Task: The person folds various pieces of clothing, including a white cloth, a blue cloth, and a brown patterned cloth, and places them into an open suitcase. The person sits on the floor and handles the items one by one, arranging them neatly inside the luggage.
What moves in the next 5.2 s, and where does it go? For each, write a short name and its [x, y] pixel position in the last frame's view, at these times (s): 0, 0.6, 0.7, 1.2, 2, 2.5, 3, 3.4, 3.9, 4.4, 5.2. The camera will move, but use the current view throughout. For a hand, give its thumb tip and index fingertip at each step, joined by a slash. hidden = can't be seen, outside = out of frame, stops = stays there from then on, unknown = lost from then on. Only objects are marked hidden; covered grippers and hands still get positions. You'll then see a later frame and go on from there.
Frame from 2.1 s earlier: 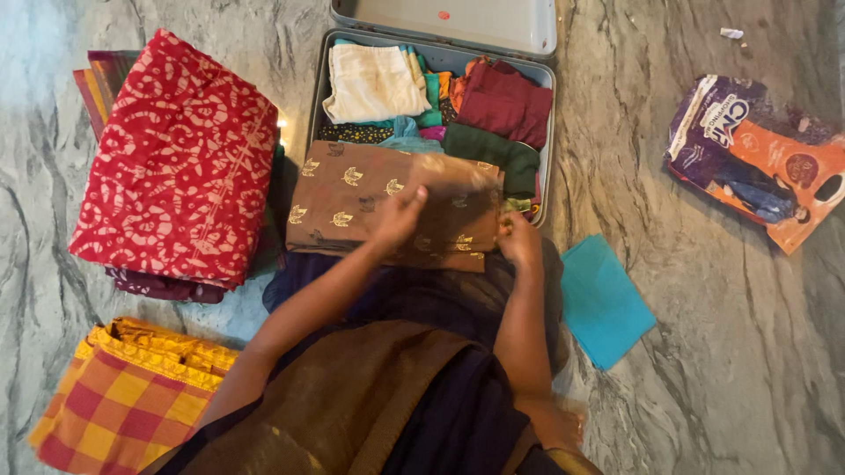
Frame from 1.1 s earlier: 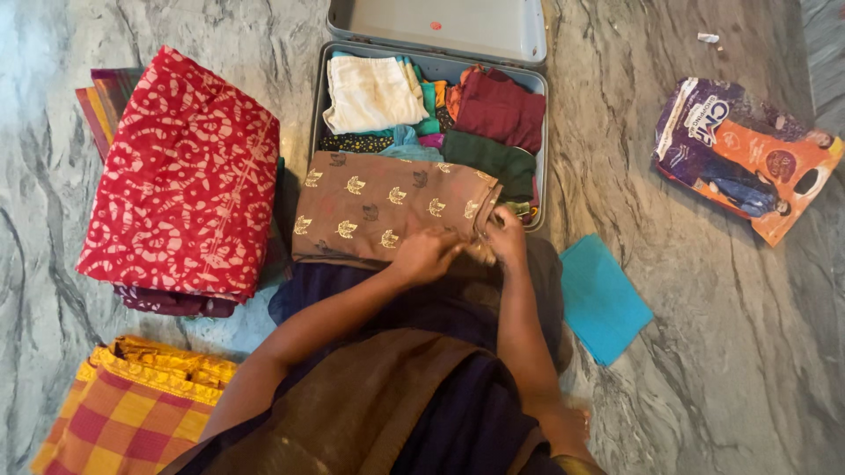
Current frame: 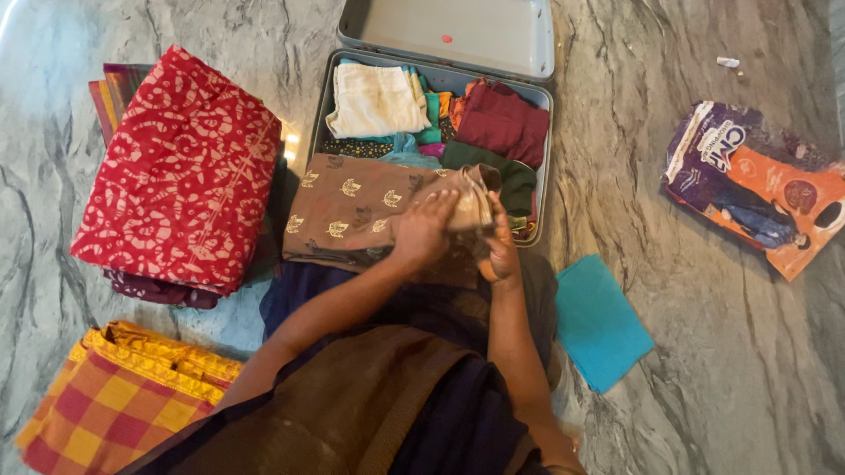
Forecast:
brown cloth with gold leaf pattern: [388, 214] [390, 204] [386, 215] [392, 217] [430, 186] [416, 209] [398, 222] stops
left hand: [442, 223]/[451, 190] [388, 153]/[392, 151] [406, 172]/[413, 166] [445, 270]/[448, 244] [321, 193]/[320, 160] [316, 198]/[313, 170] [305, 220]/[293, 189] [381, 229]/[376, 198] [356, 211]/[339, 183] [354, 216]/[328, 187] [350, 220]/[332, 191]
right hand: [480, 230]/[490, 193] [462, 227]/[464, 206] [458, 229]/[459, 211] [477, 226]/[466, 221] [506, 231]/[519, 208] [476, 221]/[478, 199] [481, 223]/[505, 191] [383, 231]/[388, 206] [425, 202]/[443, 181] [442, 211]/[462, 190] [392, 203]/[408, 182]

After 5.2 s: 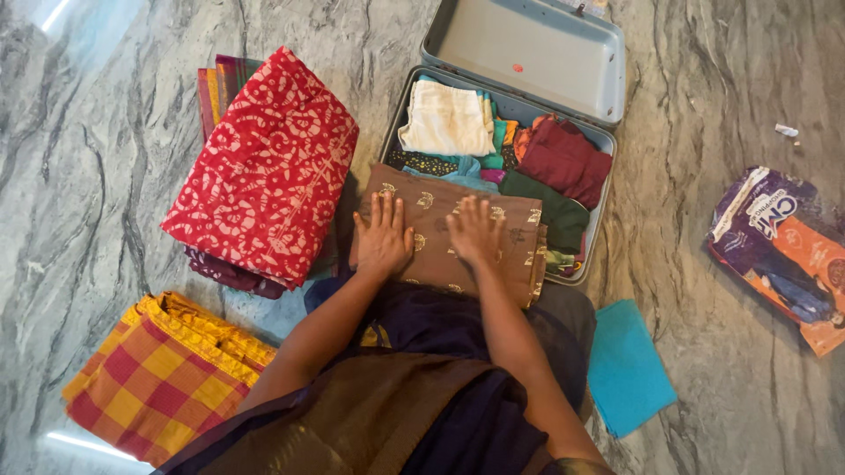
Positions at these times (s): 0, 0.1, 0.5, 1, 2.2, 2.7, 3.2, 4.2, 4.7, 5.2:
left hand: [410, 230]/[397, 198] [410, 230]/[397, 198] [411, 230]/[396, 198] [464, 253]/[455, 220] [441, 232]/[438, 215] [442, 231]/[433, 217] [438, 229]/[432, 217] [425, 197]/[414, 170] [406, 192]/[394, 164] [443, 246]/[435, 214]
right hand: [450, 217]/[466, 198] [467, 215]/[486, 198] [486, 228]/[506, 210] [481, 250]/[496, 229] [478, 253]/[494, 229] [448, 267]/[460, 237] [426, 286]/[426, 252] [451, 210]/[468, 188] [489, 215]/[516, 200] [469, 243]/[489, 221]

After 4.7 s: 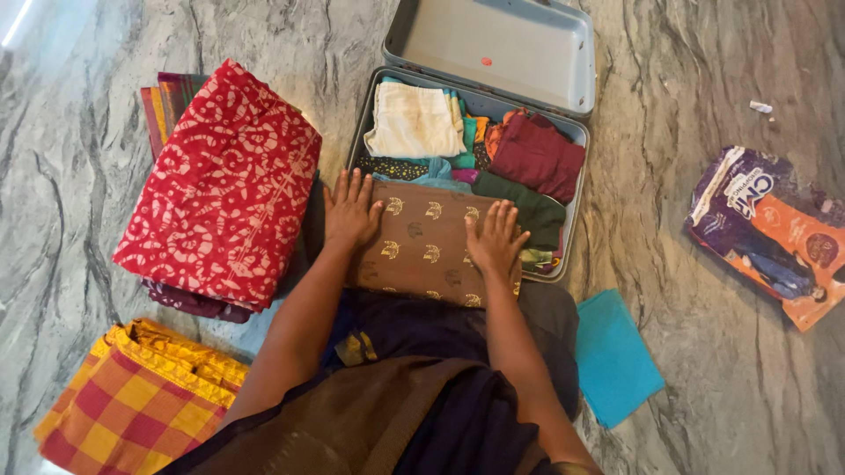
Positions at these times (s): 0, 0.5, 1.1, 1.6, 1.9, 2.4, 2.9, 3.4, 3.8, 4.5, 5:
brown cloth with gold leaf pattern: [425, 243] [428, 250] [422, 255] [426, 256] [445, 266] [586, 356] [469, 211] [454, 208] [454, 207] [452, 185] [458, 191]
left hand: [381, 202]/[367, 173] [422, 256]/[412, 223] [380, 232]/[359, 200] [374, 238]/[319, 203] [395, 246]/[382, 231] [536, 344]/[550, 313] [392, 175]/[366, 146] [377, 214]/[360, 196] [385, 215]/[373, 210] [409, 227]/[413, 174] [414, 226]/[412, 178]
right hand: [469, 219]/[497, 201] [450, 249]/[470, 225] [463, 247]/[485, 225] [480, 253]/[526, 231] [483, 247]/[527, 227] [589, 279]/[593, 228] [565, 232]/[543, 213] [504, 249]/[542, 214] [514, 235]/[536, 214] [460, 254]/[482, 204] [463, 251]/[484, 200]

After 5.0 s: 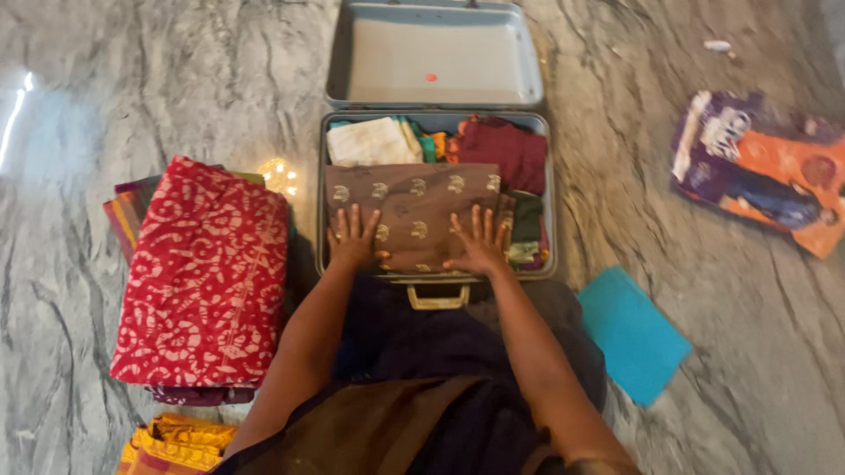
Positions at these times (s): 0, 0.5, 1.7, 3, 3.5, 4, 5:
turquoise blue cloth: [634, 334] [634, 334] [466, 217] [410, 338] [464, 273] [497, 286] [436, 257]
left hand: [389, 256]/[376, 210] [373, 257]/[362, 226] [348, 281]/[391, 270] [395, 323]/[405, 307] [262, 316]/[267, 291] [279, 317]/[268, 300] [326, 245]/[289, 230]
right hand: [444, 269]/[453, 214] [536, 244]/[542, 218] [510, 304]/[518, 301] [423, 341]/[427, 318] [619, 287]/[635, 273] [650, 292]/[655, 275] [483, 278]/[480, 249]

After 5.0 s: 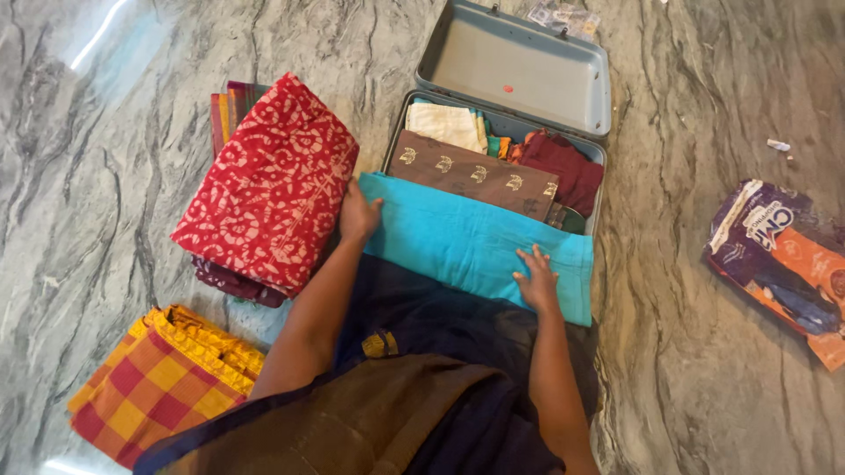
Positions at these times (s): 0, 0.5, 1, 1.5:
turquoise blue cloth: [473, 244] [473, 252] [464, 276] [456, 276]
left hand: [381, 200]/[354, 177] [353, 285]/[373, 272] [319, 305]/[334, 311] [448, 317]/[455, 286]
right hand: [512, 274]/[517, 247] [537, 262]/[558, 238] [568, 359]/[560, 340] [540, 310]/[572, 291]

